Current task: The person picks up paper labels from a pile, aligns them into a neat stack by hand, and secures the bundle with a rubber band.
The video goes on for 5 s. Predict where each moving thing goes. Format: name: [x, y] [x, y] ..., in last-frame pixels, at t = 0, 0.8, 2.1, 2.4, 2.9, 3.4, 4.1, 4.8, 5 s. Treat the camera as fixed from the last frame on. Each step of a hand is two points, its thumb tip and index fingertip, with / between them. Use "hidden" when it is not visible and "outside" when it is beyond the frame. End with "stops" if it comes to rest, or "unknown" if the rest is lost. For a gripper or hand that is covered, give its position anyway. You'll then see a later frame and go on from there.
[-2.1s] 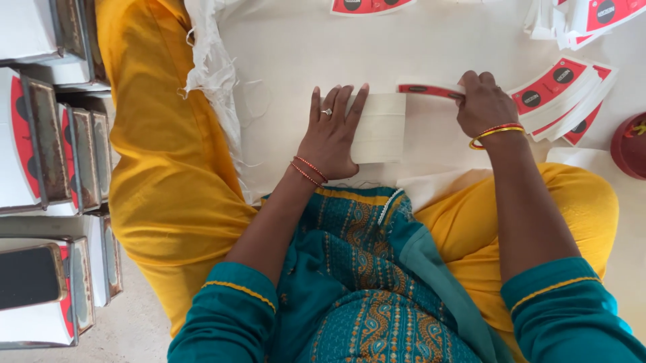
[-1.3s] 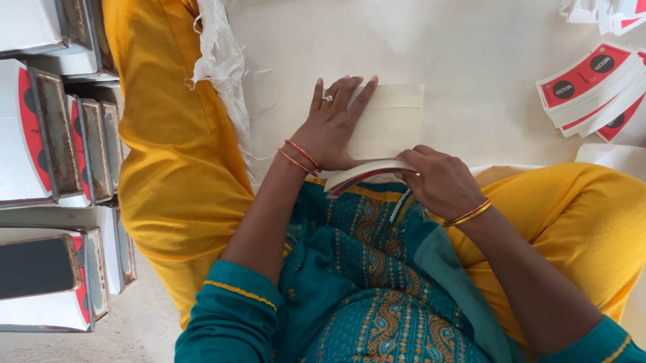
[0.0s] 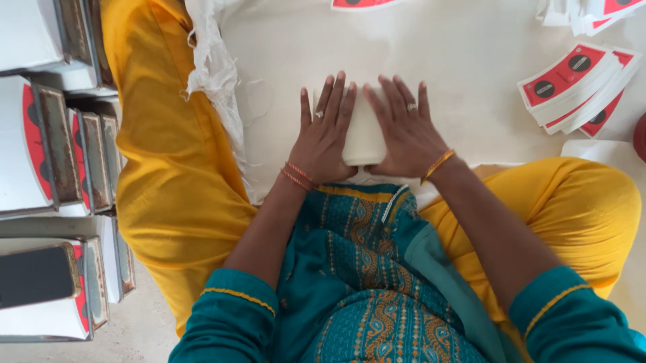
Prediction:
thick stack of paper labels: [362, 126] [365, 125] [372, 132] [364, 128] [378, 127] [365, 129] [372, 124] stops
left hand: [355, 166]/[351, 86] [356, 165]/[362, 86] [371, 165]/[363, 91] [353, 182]/[327, 92] [391, 182]/[365, 107] [364, 165]/[354, 87] [363, 166]/[366, 84] stops
right hand: [364, 171]/[370, 87] [390, 147]/[413, 77] [371, 172]/[384, 91] [383, 174]/[388, 84] [384, 175]/[391, 84] [375, 171]/[385, 87] outside outside outside

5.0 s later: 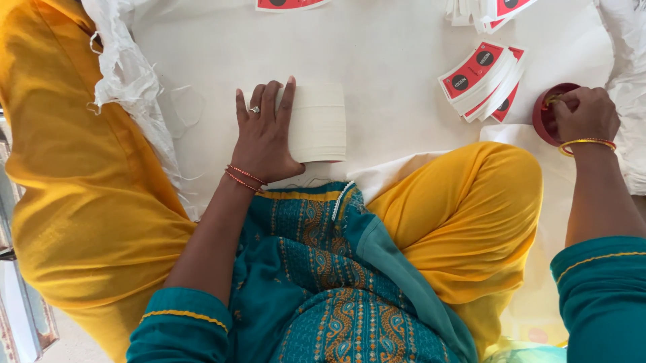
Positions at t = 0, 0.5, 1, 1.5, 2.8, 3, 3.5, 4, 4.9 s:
thick stack of paper labels: [301, 123] [300, 124] [297, 125] [298, 123] [296, 122] [297, 123] [296, 121] [302, 118] [325, 141]
yellow rubber band: [551, 102] [451, 100] [314, 97] [312, 96] [311, 90] [312, 92] [325, 77] [322, 109] [330, 93]
left hand: [300, 165]/[289, 79] [298, 165]/[290, 78] [300, 162]/[300, 100] [297, 164]/[310, 96] [298, 165]/[311, 98] [299, 166]/[312, 100] [297, 167]/[311, 96] [309, 158]/[302, 80] [335, 158]/[297, 103]
right hand: [559, 107]/[564, 106] [517, 70]/[510, 67] [318, 98]/[317, 101] [316, 98]/[316, 104] [315, 85]/[320, 89] [321, 78]/[323, 82] [327, 71]/[325, 55] [328, 171]/[326, 110] [340, 168]/[310, 107]

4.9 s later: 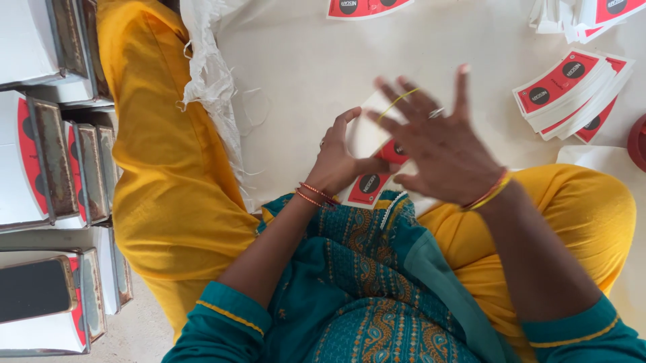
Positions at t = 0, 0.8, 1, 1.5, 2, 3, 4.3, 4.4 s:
thick stack of paper labels: [382, 151] [401, 159] [357, 105] [283, 89] [287, 89] [268, 90] stops
yellow rubber band: [394, 104] [349, 111] [335, 113] [289, 102] [303, 109] [276, 110] hidden hidden
thick stack of paper labels: [587, 16] [587, 16] [587, 16] [587, 16] [587, 16] [587, 16] outside outside
left hand: [390, 170]/[357, 110] [374, 213]/[386, 100] [364, 156]/[313, 61] [315, 122]/[263, 53] [320, 117]/[271, 61] [313, 113]/[259, 58] stops
right hand: [394, 181]/[370, 117] [450, 135]/[433, 113] [472, 63]/[471, 56] [541, 126]/[549, 110] [539, 181]/[551, 153] outside outside outside

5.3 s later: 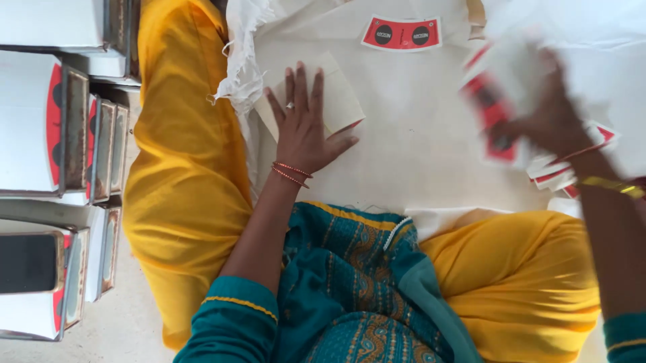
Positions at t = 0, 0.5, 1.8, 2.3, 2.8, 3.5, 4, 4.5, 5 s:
thick stack of paper labels: [508, 96] [388, 182] [400, 177] [387, 164] [421, 171] [410, 169] [408, 167] [409, 170] [395, 180]
left hand: [358, 142]/[320, 70] [377, 205]/[390, 131] [371, 185]/[389, 130] [397, 199]/[379, 123] [394, 188]/[410, 124] [389, 191]/[400, 127] [396, 203]/[402, 131] [386, 195]/[397, 126] [398, 205]/[396, 137]
right hand: [490, 133]/[541, 45] [379, 211]/[398, 137] [403, 208]/[407, 132] [368, 200]/[386, 120] [414, 210]/[433, 123] [397, 204]/[420, 126] [400, 202]/[419, 125] [406, 202]/[417, 127] [389, 211]/[380, 157]

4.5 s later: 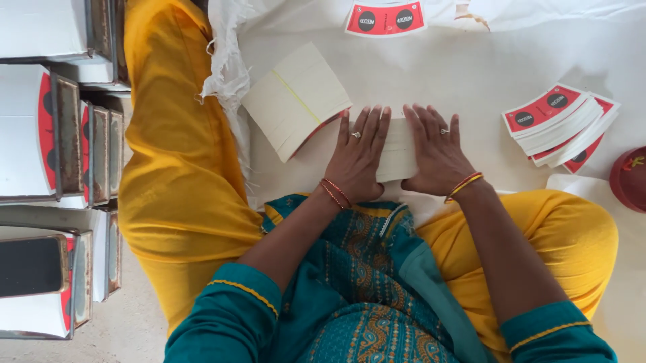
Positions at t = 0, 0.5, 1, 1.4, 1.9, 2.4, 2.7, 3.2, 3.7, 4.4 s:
thick stack of paper labels: [397, 149] [381, 158] [392, 149] [397, 145] [401, 144] [387, 150] [391, 152] [394, 152] [391, 148] [400, 148]
left hand: [379, 179]/[385, 108] [391, 188]/[384, 119] [391, 183]/[374, 114] [388, 186]/[373, 112] [392, 186]/[375, 111] [374, 176]/[380, 114] [385, 178]/[386, 112] [379, 177]/[385, 116] [369, 174]/[380, 112] [382, 171]/[392, 114]
right hand: [400, 186]/[406, 108] [379, 192]/[364, 137] [416, 168]/[417, 93] [454, 149]/[455, 78] [453, 145]/[454, 78] [391, 191]/[397, 107] [390, 188]/[400, 112] [396, 187]/[405, 109] outside outside

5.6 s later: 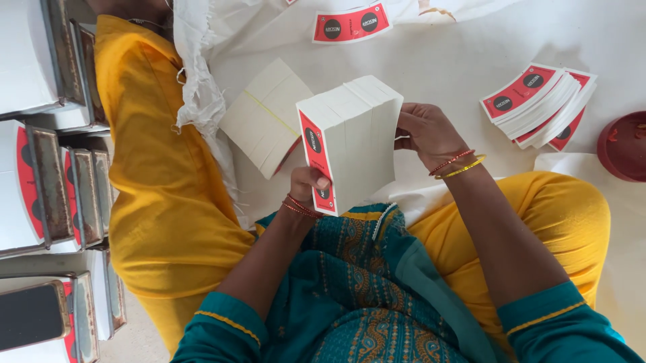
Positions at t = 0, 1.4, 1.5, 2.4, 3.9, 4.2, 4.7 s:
thick stack of paper labels: [349, 141] [358, 149] [360, 153] [357, 149] stops
yellow rubber band: hidden [395, 118] [375, 129] [451, 133] [426, 125] stops
thin bunch of red paper labels: [518, 93] [518, 93] [518, 93] [518, 93] [484, 70] [508, 47] [470, 71]
left hand: [324, 182]/[348, 153] [361, 167]/[365, 152] [366, 170]/[367, 155] [361, 163]/[361, 158] stops
right hand: [389, 112]/[378, 121] [396, 158]/[405, 103] [383, 175]/[384, 128] [454, 135]/[454, 123] [486, 81]/[509, 55] [499, 60]/[529, 47] [483, 93]/[494, 67]

